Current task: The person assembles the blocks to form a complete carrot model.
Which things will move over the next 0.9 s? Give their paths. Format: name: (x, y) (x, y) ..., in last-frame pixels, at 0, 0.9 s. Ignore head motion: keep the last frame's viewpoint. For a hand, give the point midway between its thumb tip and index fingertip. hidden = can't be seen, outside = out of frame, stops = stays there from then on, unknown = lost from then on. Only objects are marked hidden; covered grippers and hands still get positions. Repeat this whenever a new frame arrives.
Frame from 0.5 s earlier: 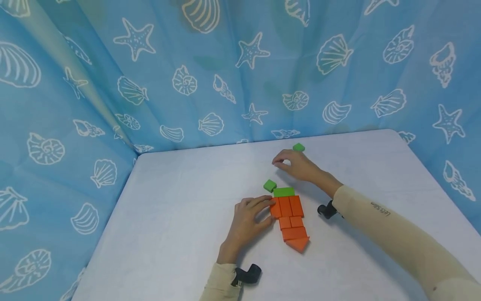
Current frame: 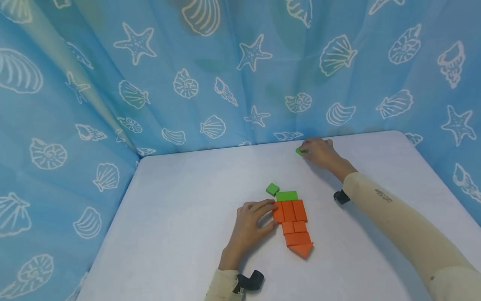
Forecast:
small green square block: (300, 151) (298, 180)
right hand: (302, 152) (301, 181)

